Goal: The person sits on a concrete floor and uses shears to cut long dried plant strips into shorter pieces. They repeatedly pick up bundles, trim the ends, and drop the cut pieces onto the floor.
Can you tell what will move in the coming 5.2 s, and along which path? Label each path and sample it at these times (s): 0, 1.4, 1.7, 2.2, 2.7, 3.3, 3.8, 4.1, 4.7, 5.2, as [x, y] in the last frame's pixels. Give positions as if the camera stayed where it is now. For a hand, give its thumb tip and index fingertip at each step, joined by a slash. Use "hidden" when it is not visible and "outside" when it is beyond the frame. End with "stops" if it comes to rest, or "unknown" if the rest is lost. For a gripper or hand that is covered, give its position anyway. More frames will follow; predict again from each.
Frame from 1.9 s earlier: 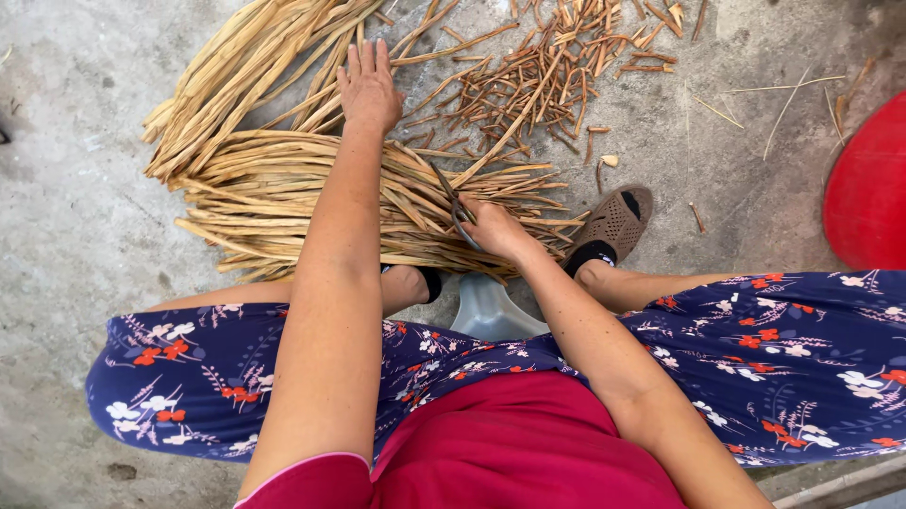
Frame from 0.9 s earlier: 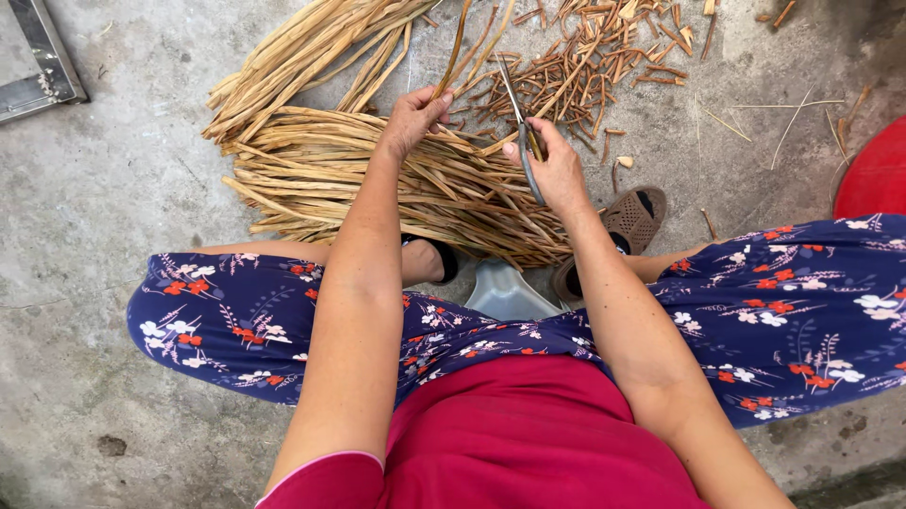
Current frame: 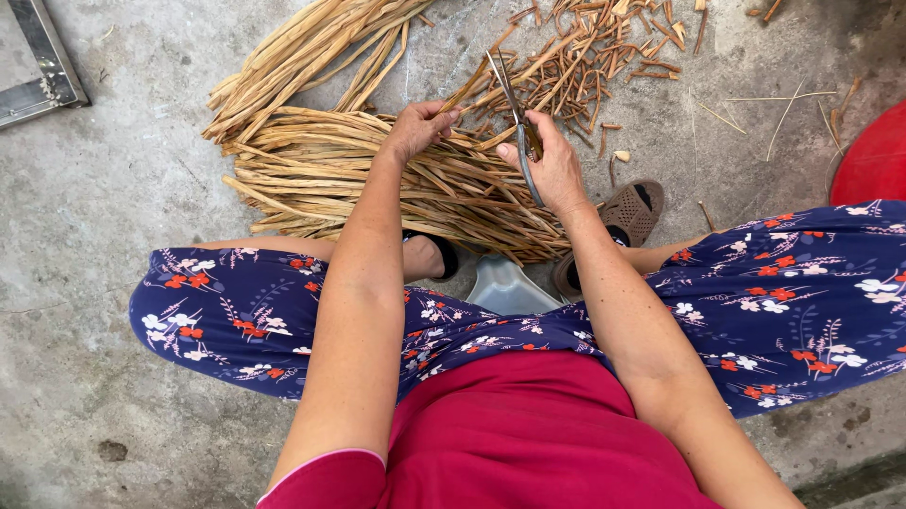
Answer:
metal shears: [520, 124] [515, 126] [469, 203] [468, 218] [469, 213] [477, 180] [511, 121] [499, 123] [540, 118] [505, 137]
small bunch of dried plant strips: [444, 113] [436, 149] hidden hidden hidden hidden hidden hidden hidden hidden
bunch of dried plant strips: [311, 42] [311, 42] [311, 42] [311, 42] [369, 42] [388, 95] [384, 114] [384, 125] stops
left hand: [463, 110]/[464, 114] [461, 158]/[455, 138] [409, 73]/[405, 60] [418, 26]/outside [423, 35]/[415, 17] [437, 75]/[439, 74] [424, 82]/[433, 88] [442, 108]/[443, 110] [439, 100]/[443, 98] [429, 95]/[436, 95]
right hand: [499, 149]/[529, 114] [507, 141]/[528, 108] [475, 222]/[479, 201] [480, 239]/[478, 215] [481, 237]/[479, 212] [477, 201]/[484, 171] [498, 149]/[519, 118] [484, 149]/[506, 117] [516, 124]/[527, 118] [491, 145]/[494, 148]

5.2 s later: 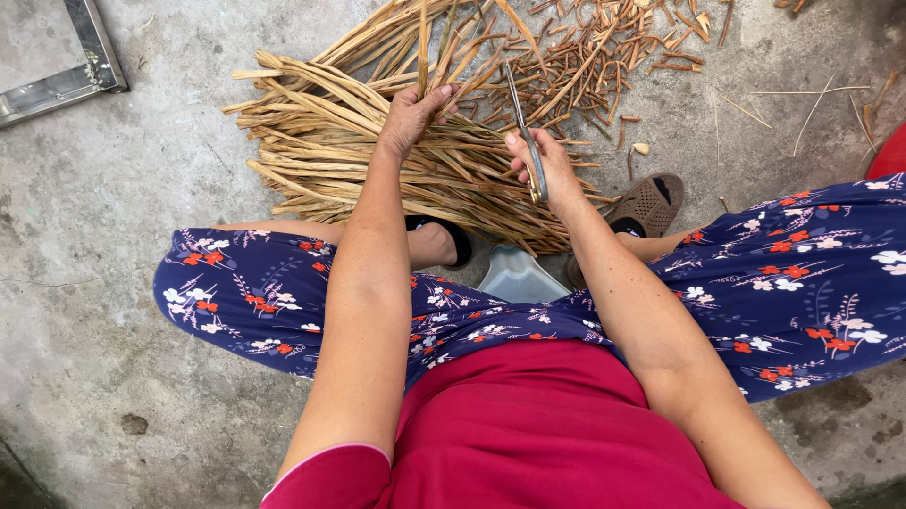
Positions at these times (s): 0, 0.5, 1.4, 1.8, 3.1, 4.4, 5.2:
metal shears: [524, 130] [513, 135] [516, 120] [504, 125] [541, 123] [533, 124] [553, 126]
left hand: [450, 87]/[457, 87] [453, 95]/[457, 89] [441, 84]/[442, 72] [446, 93]/[446, 80] [438, 84]/[443, 80] [434, 94]/[441, 92] [460, 96]/[471, 81]
right hand: [509, 137]/[512, 142] [495, 147]/[501, 145] [501, 134]/[510, 121] [491, 143]/[498, 130] [524, 128]/[526, 137] [514, 129]/[518, 132] [536, 126]/[540, 131]

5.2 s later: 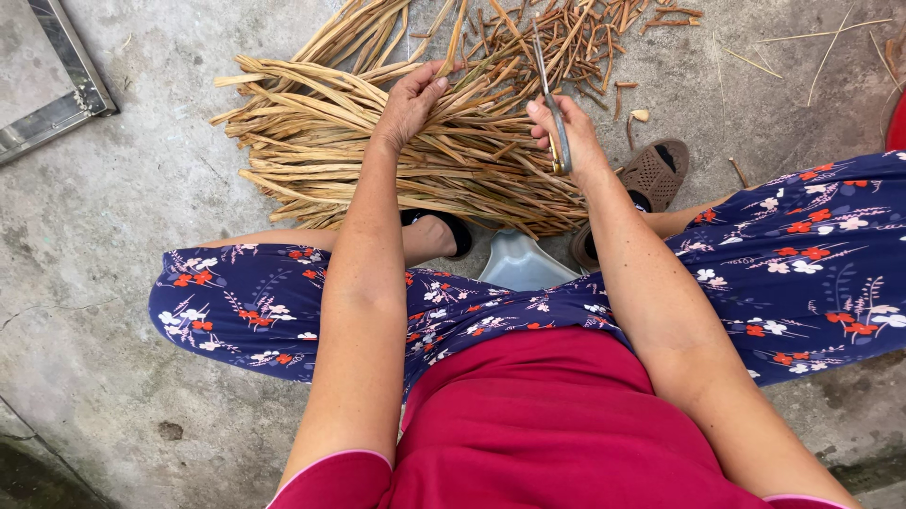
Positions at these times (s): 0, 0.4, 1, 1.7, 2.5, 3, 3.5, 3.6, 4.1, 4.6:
metal shears: [549, 102] [534, 102] [569, 75] [587, 81] [479, 148] [493, 165] [591, 133] [566, 124] [489, 191] [489, 195]
bunch of dried plant strips: [411, 105] [412, 106] [414, 115] [415, 118] [401, 118] [408, 137] [413, 144] [415, 143] [359, 129] [359, 129]
bunch of dried plant strips: [354, 31] [354, 31] [354, 31] [354, 31] [354, 31] [354, 31] [354, 31] [354, 31] [354, 31] [417, 38]
left hand: [448, 81]/[459, 63] [450, 86]/[462, 67] [439, 109]/[459, 94] [442, 109]/[459, 98] [440, 100]/[441, 93] [442, 122]/[435, 110] [452, 131]/[445, 135] [450, 133]/[444, 138] [454, 58]/outside [439, 63]/[430, 47]
right hand: [531, 105]/[536, 108] [517, 114]/[523, 112] [554, 76]/[551, 80] [577, 73]/[570, 79] [489, 166]/[488, 145] [497, 176]/[494, 168] [583, 114]/[592, 113] [552, 122]/[570, 109] [494, 204]/[494, 180] [496, 210]/[495, 187]

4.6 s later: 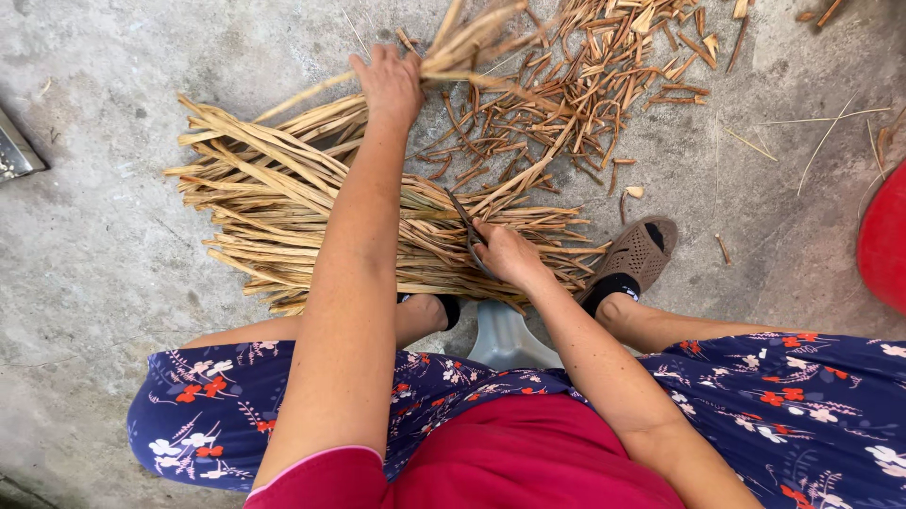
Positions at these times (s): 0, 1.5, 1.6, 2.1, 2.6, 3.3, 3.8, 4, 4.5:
metal shears: [471, 230] [498, 160] [496, 154] [494, 162] [499, 158] [494, 146] [518, 134] [512, 132] [562, 116]
bunch of dried plant strips: [394, 88] [393, 191] [394, 192] [398, 193] [400, 190] [408, 199] [413, 201] stops
left hand: [416, 84]/[405, 64] [420, 121]/[421, 114] [422, 123]/[422, 113] [425, 128]/[426, 121] [424, 125]/[426, 124] [442, 148]/[430, 140] [445, 152]/[433, 126] [449, 167]/[440, 131] [445, 159]/[433, 138]
right hand: [478, 248]/[476, 220] [486, 190]/[505, 149] [486, 187]/[504, 148] [481, 190]/[501, 150] [487, 189]/[502, 154] [482, 188]/[504, 141] [496, 165]/[524, 125] [491, 168]/[522, 121] [535, 124]/[554, 102]

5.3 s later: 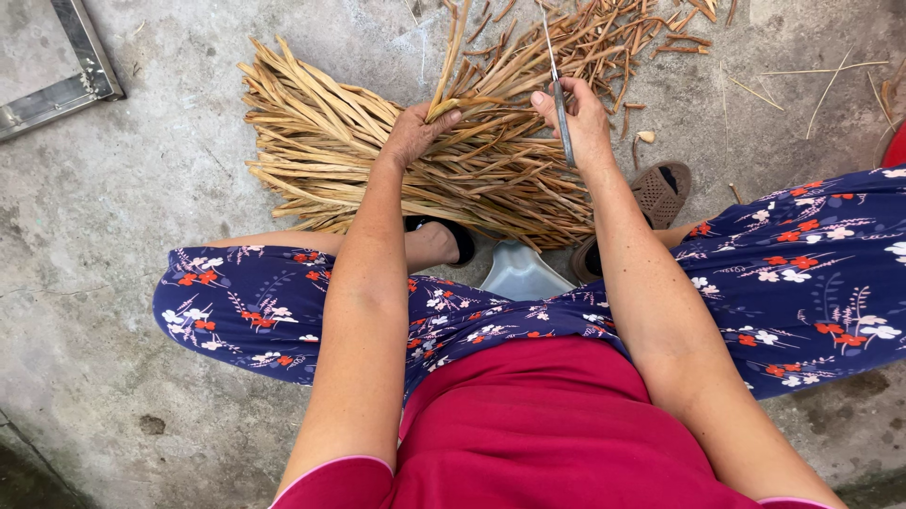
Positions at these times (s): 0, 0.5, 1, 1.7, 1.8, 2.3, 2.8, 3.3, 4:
metal shears: [556, 85] [561, 78] [546, 71] [504, 135] [512, 126] [562, 97] [588, 86] [552, 111] [536, 120]
bunch of dried plant strips: [433, 116] [435, 119] [437, 125] [422, 107] stops
left hand: [460, 116]/[457, 112] [463, 122]/[458, 115] [465, 131]/[458, 121] [444, 92]/[449, 95] [446, 94]/[451, 97] [446, 97]/[449, 98] [444, 101]/[449, 100] [437, 92]/[444, 102] [440, 95]/[444, 107]
right hand: [534, 94]/[552, 90] [533, 93]/[561, 75] [522, 87]/[540, 67] [497, 141]/[498, 154] [500, 130]/[500, 135] [540, 100]/[557, 89] [564, 84]/[573, 82] [529, 117]/[538, 120] [512, 128]/[522, 132]

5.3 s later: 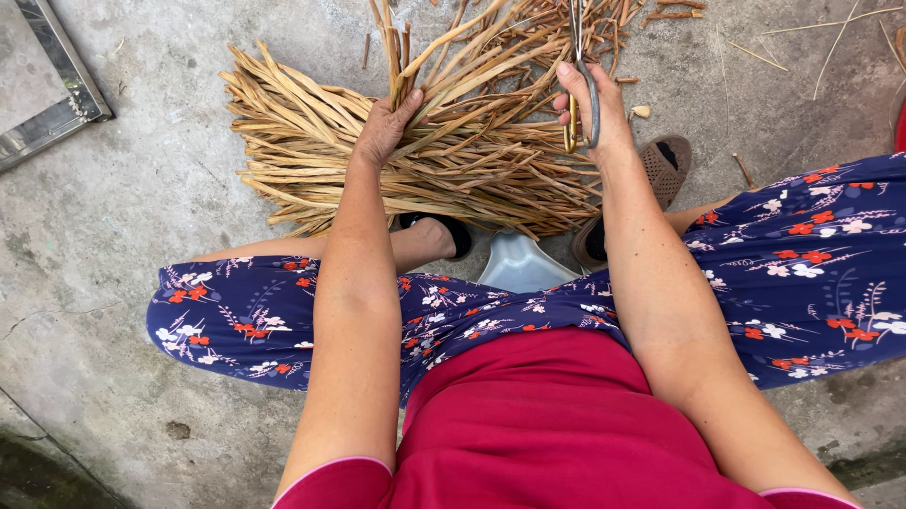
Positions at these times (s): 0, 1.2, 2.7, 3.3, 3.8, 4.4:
metal shears: [579, 68] [547, 90] [584, 85] [550, 65] [435, 110] [443, 130]
bunch of dried plant strips: [399, 105] [400, 106] [388, 114] [431, 134] hidden hidden
left hand: [421, 92]/[427, 101] [421, 93]/[430, 100] [399, 85]/[412, 107] [478, 159]/[452, 116] [458, 173]/[427, 162] [469, 195]/[466, 207]
right hand: [560, 64]/[561, 74] [540, 78]/[531, 102] [567, 78]/[568, 87] [531, 42]/[543, 33] [429, 135]/[444, 97] [441, 147]/[453, 118]

